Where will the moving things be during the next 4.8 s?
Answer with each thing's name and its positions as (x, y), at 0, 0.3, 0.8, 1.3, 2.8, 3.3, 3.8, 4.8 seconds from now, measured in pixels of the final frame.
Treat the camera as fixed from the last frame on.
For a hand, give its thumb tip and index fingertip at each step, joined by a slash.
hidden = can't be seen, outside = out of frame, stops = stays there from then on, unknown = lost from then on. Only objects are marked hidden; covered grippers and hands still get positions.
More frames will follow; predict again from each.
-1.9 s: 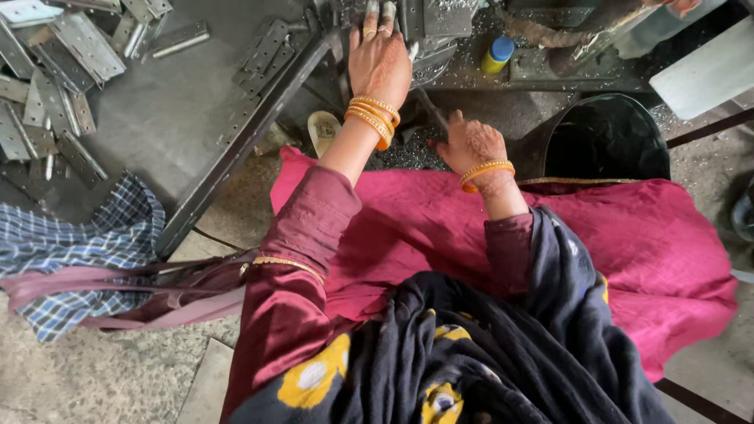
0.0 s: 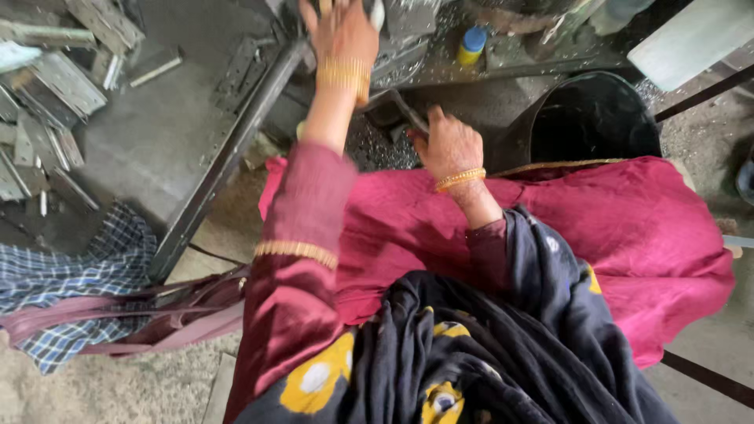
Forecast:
bent metal crank handle: (392, 95) (396, 97) (394, 101) (389, 95) (386, 112) (387, 111) (411, 109) (409, 83)
left hand: (370, 7)/outside (366, 59)/(354, 48) (373, 48)/(358, 32) (354, 28)/(354, 15) unknown
right hand: (414, 131)/(436, 123) (411, 113)/(428, 108) (411, 117)/(426, 111) (413, 133)/(432, 128) (409, 148)/(431, 152) (410, 153)/(434, 152) (435, 158)/(450, 139) (436, 110)/(448, 107)

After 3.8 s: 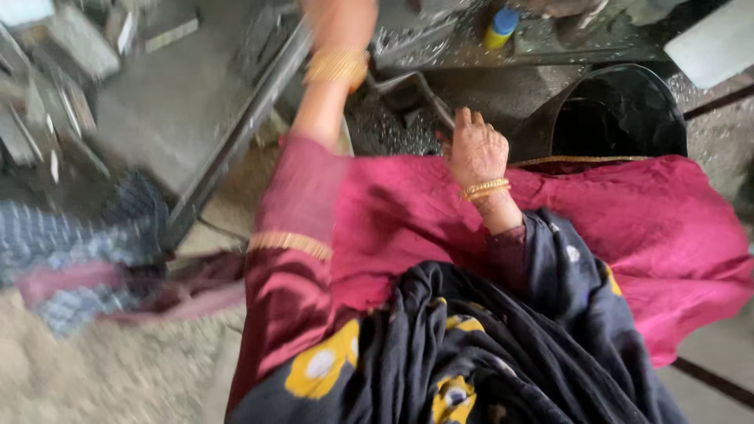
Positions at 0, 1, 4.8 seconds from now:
bent metal crank handle: (417, 79) (418, 49) (401, 78)
right hand: (440, 132)/(457, 112) (444, 80)/(458, 76) (431, 102)/(435, 103)

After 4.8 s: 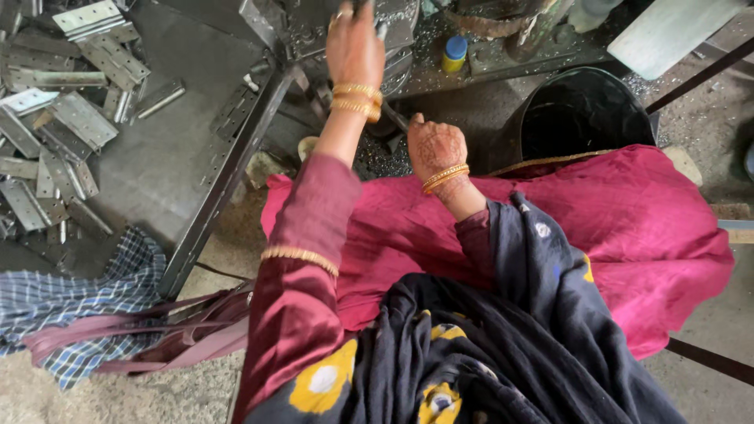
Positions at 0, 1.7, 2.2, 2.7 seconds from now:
right hand: (417, 130)/(422, 130) (408, 152)/(431, 151) (407, 149)/(433, 147) (415, 144)/(428, 125)

